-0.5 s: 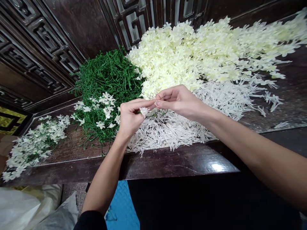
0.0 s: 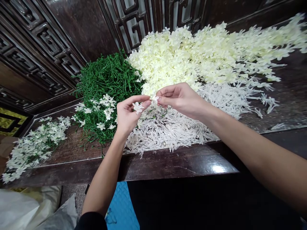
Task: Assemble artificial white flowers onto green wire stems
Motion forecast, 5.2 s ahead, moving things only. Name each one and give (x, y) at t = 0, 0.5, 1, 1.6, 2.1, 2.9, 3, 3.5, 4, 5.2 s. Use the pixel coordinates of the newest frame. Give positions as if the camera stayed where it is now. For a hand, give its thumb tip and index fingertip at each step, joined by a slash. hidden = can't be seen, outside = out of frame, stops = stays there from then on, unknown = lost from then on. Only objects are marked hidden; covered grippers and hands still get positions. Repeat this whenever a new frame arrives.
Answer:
green stem with white flowers: (143, 109) (145, 111) (145, 109) (144, 105) (148, 107) (150, 102) (150, 102) (152, 103) (151, 102) (151, 105)
small white artificial flower: (154, 100) (154, 102) (153, 103) (154, 108) (154, 102) (156, 98) (156, 98) (155, 99) (154, 99) (153, 102)
left hand: (152, 102)/(150, 99) (155, 103)/(153, 103) (156, 103)/(152, 103) (145, 98)/(146, 99) (158, 110)/(144, 92) (148, 104)/(150, 103) (148, 104)/(151, 103) (150, 105)/(153, 105) stops
right hand: (151, 104)/(155, 104) (149, 106)/(153, 106) (147, 104)/(150, 104) (149, 113)/(154, 113) (149, 106)/(154, 109) (155, 102)/(157, 103) (155, 103)/(156, 105) (156, 103)/(156, 106) (155, 104)/(156, 107) (154, 106)/(152, 109)

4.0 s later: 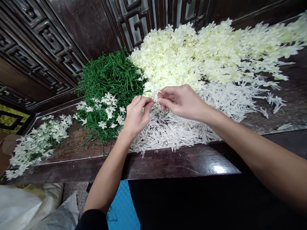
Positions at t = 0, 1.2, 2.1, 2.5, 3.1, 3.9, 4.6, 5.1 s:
green stem with white flowers: (153, 100) (153, 104) (144, 93) (141, 93) (88, 94) (103, 93) (115, 93) hidden
forked green wire stem: hidden hidden hidden hidden (165, 111) (166, 111) (158, 91) (151, 100)
left hand: (151, 103)/(154, 106) (151, 105)/(154, 106) (145, 99)/(149, 98) (141, 98)/(145, 97) (101, 105)/(98, 92) unknown
right hand: (157, 103)/(158, 106) (156, 105)/(154, 108) (152, 114)/(147, 91) (156, 99)/(152, 96) (163, 97)/(162, 97) (159, 119)/(160, 114) (168, 88)/(160, 85) (158, 99)/(154, 94)

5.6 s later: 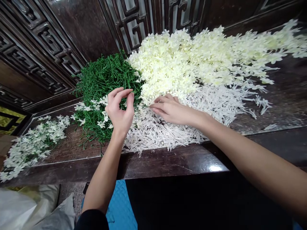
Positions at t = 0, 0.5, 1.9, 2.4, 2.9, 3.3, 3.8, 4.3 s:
forked green wire stem: (134, 97) (147, 106) (148, 109) (146, 112) stops
left hand: (132, 95)/(132, 92) (146, 102)/(146, 99) (148, 104)/(150, 104) (150, 105)/(151, 104) stops
right hand: (152, 110)/(149, 110) (154, 104)/(153, 104) (152, 101)/(150, 99) (163, 115)/(162, 115) (157, 110)/(154, 104) (158, 111)/(155, 105) (153, 109)/(154, 105) (155, 107)/(154, 106)

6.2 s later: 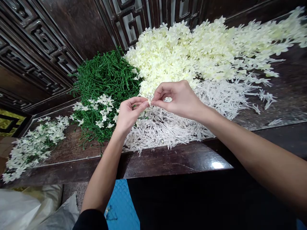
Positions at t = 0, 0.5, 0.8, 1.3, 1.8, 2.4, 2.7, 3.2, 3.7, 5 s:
forked green wire stem: (145, 112) (147, 113) (148, 113) (151, 109) (151, 111) (153, 110) (154, 110) (153, 114) stops
small white artificial flower: (149, 102) (151, 101) (152, 100) (155, 98) (151, 100) (151, 100) (152, 99) (152, 98) (151, 98) (151, 101)
left hand: (151, 103)/(149, 103) (152, 105)/(150, 105) (152, 104)/(151, 103) (150, 106)/(154, 103) (154, 108)/(146, 107) (154, 108)/(149, 107) (153, 106)/(151, 108) (149, 104)/(151, 106) (148, 103)/(151, 105) (147, 106)/(151, 109)
right hand: (151, 103)/(153, 103) (146, 109)/(148, 108) (149, 105)/(153, 106) (149, 100)/(156, 103) (151, 104)/(153, 109) (152, 105)/(151, 109) (153, 103)/(151, 106) (153, 101)/(152, 105) (154, 102)/(152, 107) (156, 106)/(154, 111)

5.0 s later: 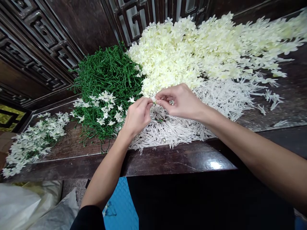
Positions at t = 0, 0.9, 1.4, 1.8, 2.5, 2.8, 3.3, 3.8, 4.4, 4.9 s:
forked green wire stem: (155, 114) (154, 115) (152, 108) (148, 106) (151, 112) (151, 112) (149, 114) (150, 113) stops
small white artificial flower: (154, 99) (154, 100) (146, 102) (140, 95) (143, 104) (140, 103) (142, 102) (144, 101) stops
left hand: (150, 104)/(153, 107) (149, 104)/(154, 108) (146, 97)/(147, 98) (146, 99)/(140, 95) (157, 103)/(154, 101) (153, 100)/(152, 101) (154, 102)/(153, 99) (155, 99)/(153, 103) (154, 100)/(154, 101) (155, 104)/(153, 99)
right hand: (159, 104)/(157, 109) (157, 105)/(156, 110) (172, 78)/(169, 78) (160, 103)/(156, 104) (154, 102)/(155, 97) (157, 100)/(157, 95) (163, 95)/(160, 91) (156, 98)/(151, 94) (158, 98)/(156, 97) (154, 101)/(153, 101)

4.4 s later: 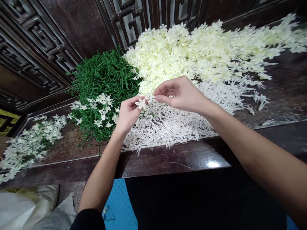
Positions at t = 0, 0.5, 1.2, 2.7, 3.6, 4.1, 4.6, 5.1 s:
small white artificial flower: (141, 103) (142, 103) (141, 103) (141, 100) (138, 98) (136, 101) (134, 100) (135, 98)
right hand: (154, 100)/(152, 99) (151, 103)/(149, 103) (153, 103)/(152, 103) (151, 103)/(150, 104) (150, 102)/(150, 101) (147, 106)/(145, 93) (147, 110)/(146, 103) (147, 104)/(153, 105)

